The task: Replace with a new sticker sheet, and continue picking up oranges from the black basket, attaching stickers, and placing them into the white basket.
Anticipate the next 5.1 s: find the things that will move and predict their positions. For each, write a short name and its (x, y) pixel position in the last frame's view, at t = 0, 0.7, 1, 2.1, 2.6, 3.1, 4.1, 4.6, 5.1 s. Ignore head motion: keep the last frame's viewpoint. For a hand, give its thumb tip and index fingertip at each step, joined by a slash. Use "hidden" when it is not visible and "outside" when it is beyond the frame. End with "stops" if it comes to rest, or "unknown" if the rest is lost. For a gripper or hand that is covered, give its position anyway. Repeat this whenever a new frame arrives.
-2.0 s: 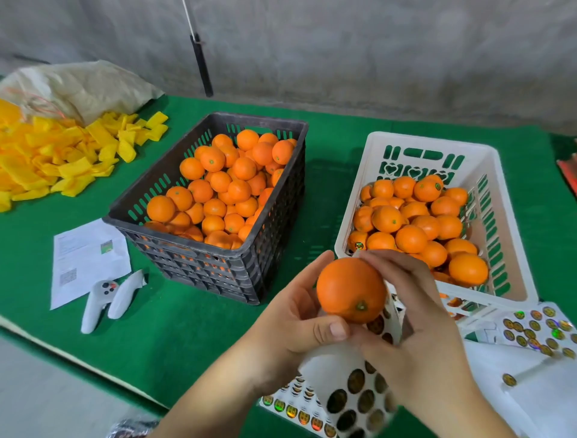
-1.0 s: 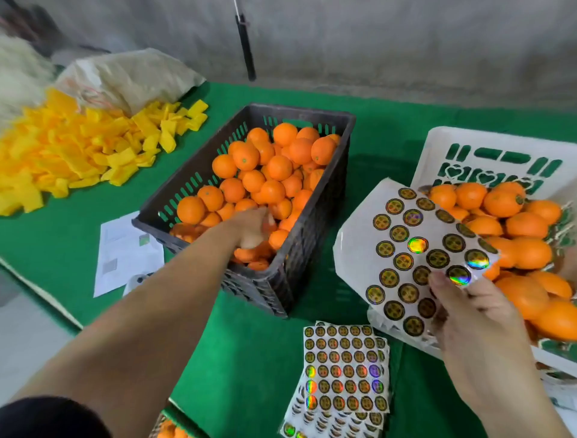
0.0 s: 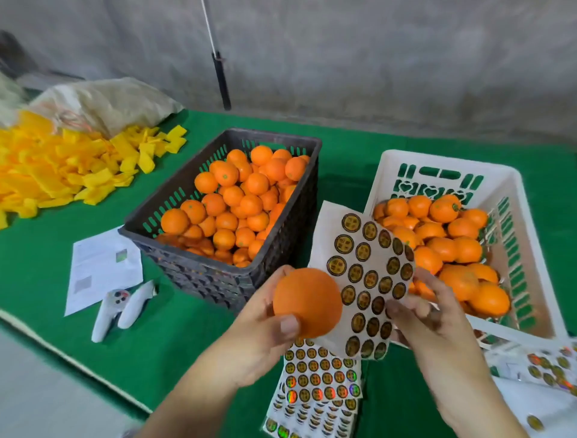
partly used sticker sheet: (362, 280) (372, 375) (383, 392) (393, 375) (392, 343) (369, 260) (376, 249) (391, 334) (400, 341)
orange: (307, 303) (340, 370) (349, 378) (348, 355) (422, 287) hidden hidden hidden hidden
orange: hidden hidden hidden hidden hidden hidden (282, 237) (342, 318) (351, 331)
left hand: (305, 333)/(316, 275) (349, 402)/(336, 331) (352, 406)/(342, 332) (362, 390)/(341, 328) (349, 319)/(332, 314) (329, 239)/(334, 229) (291, 225)/(308, 198) (357, 365)/(327, 260) (369, 398)/(355, 277)
right hand: (387, 304)/(404, 266) (367, 345)/(369, 325) (374, 346)/(368, 346) (365, 379)/(364, 320) (415, 335)/(437, 247) (390, 277)/(383, 248) (393, 270)/(417, 222) (379, 297)/(376, 268) (428, 281)/(415, 287)

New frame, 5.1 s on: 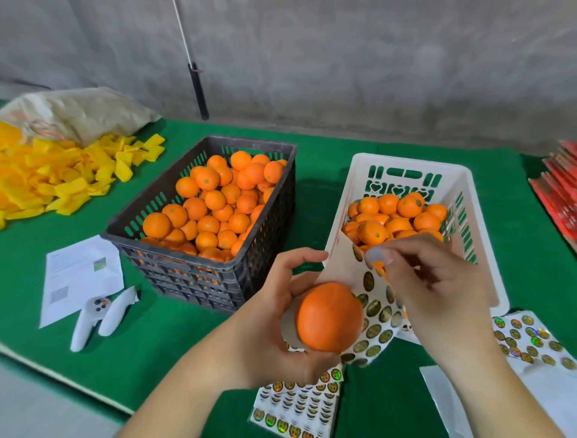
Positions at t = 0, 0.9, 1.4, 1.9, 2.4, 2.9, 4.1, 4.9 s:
partly used sticker sheet: (362, 303) (362, 309) (316, 219) (316, 230) (328, 254) (318, 296) (332, 286) (336, 273)
orange: (329, 317) (435, 233) (444, 220) stops
orange: hidden hidden hidden hidden (259, 250) (281, 304) (290, 312) (308, 311)
left hand: (339, 354)/(324, 253) (335, 300)/(336, 258) (266, 217)/(277, 211) (216, 263)/(213, 250) (260, 250)/(268, 223) (293, 303)/(296, 271) (307, 335)/(318, 282) (310, 277)/(324, 288)
right hand: (385, 254)/(373, 257) (414, 238)/(442, 192) (333, 232)/(326, 223) (338, 237)/(333, 225) (364, 254)/(355, 235) (330, 299)/(326, 297) (388, 273)/(380, 271) (305, 335)/(322, 283)

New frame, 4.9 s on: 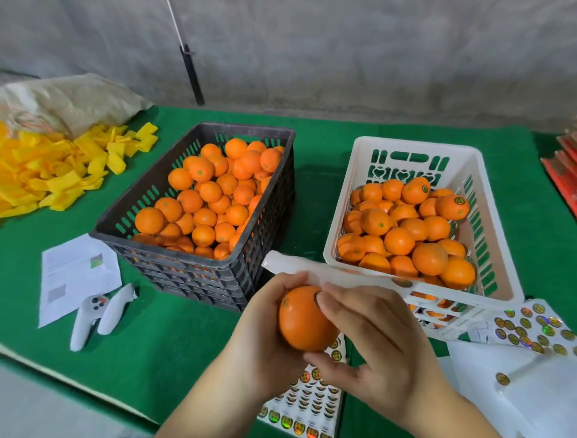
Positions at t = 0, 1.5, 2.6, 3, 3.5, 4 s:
partly used sticker sheet: (338, 275) (375, 206) (376, 331) (344, 270) (373, 319) (343, 291)
orange: hidden (261, 179) (325, 295) (336, 307) (335, 298) (384, 270)
left hand: (309, 281)/(326, 292) (263, 182)/(257, 161) (358, 360)/(336, 276) (372, 377)/(351, 279) (367, 354)/(345, 281) (327, 265)/(330, 249)
right hand: (306, 344)/(323, 287) (393, 213)/(392, 191) (368, 302)/(365, 283) (387, 299)/(374, 297) (378, 306)/(360, 278) (367, 315)/(399, 237)

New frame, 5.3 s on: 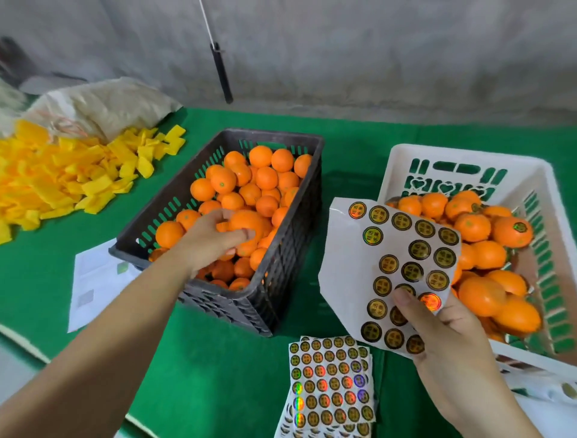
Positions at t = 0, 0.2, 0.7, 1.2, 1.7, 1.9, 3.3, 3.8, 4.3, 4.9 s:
partly used sticker sheet: (388, 271) (373, 299) (362, 350) (401, 424) outside (387, 425) (364, 283) (363, 305) outside outside
orange: (245, 229) (277, 269) (363, 360) (361, 371) (356, 332) (391, 312) (444, 282) stops
orange: hidden hidden hidden hidden hidden hidden hidden (269, 261) (335, 336) (341, 340)
left hand: (257, 229)/(245, 222) (259, 280)/(290, 234) outside/(351, 345) outside/(346, 353) (355, 425)/(346, 336) (338, 339)/(345, 328) (255, 264)/(263, 255) (213, 289)/(289, 230) outside/(332, 370) outside/(341, 357)
right hand: (402, 300)/(397, 263) (391, 323)/(389, 286) (398, 348)/(391, 302) (456, 318)/(440, 335) (345, 420)/(376, 340) (381, 391)/(416, 307) (392, 290)/(389, 258) (402, 311)/(400, 269) (372, 376)/(373, 368) (478, 334)/(455, 333)

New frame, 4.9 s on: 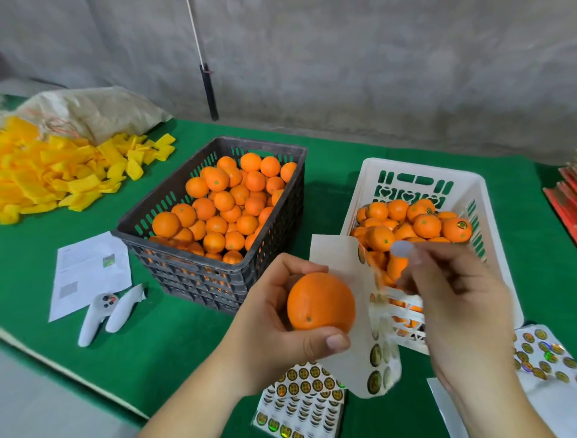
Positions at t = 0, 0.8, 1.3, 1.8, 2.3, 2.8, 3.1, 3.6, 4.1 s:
partly used sticker sheet: (361, 312) (357, 322) (324, 262) (333, 245) (350, 250) (335, 300) (331, 314) (330, 344) (365, 340)
orange: (321, 305) (410, 249) (445, 247) stops
orange: hidden hidden hidden hidden (245, 205) (296, 277) (297, 297) (309, 292) (340, 285)
left hand: (351, 331)/(324, 270) (345, 265)/(331, 268) (288, 210)/(296, 209) (233, 235)/(228, 229) (241, 191)/(261, 192) (330, 287)/(315, 261) (327, 302)/(311, 265) (343, 308)/(329, 271) (313, 239)/(347, 249)
right hand: (413, 254)/(400, 255) (381, 274)/(420, 214) (356, 252)/(348, 239) (352, 239)/(349, 229) (375, 243)/(371, 228) (342, 275)/(345, 253) (340, 302)/(338, 292) (341, 300)/(329, 270) (330, 312)/(345, 251)

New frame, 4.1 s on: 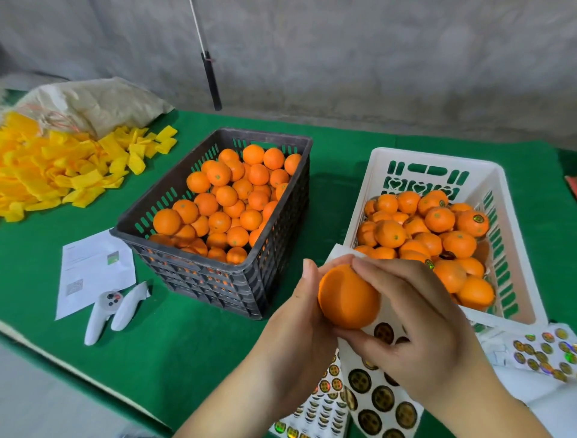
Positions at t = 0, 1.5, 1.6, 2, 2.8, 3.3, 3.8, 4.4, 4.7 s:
partly used sticker sheet: (377, 357) (371, 240) (376, 234) (366, 282) (392, 344) (385, 353) (381, 350) (352, 369) (324, 331)
orange: hidden hidden (257, 181) (304, 274) (309, 349) (321, 349) (319, 350) (298, 358) (276, 344)
right hand: (338, 326)/(355, 258) (384, 253)/(387, 242) (394, 248)/(388, 238) (384, 270)/(379, 231) (401, 304)/(382, 314) (377, 343)/(376, 350) (386, 322)/(380, 300) (361, 349)/(344, 360) (362, 316)/(349, 311)

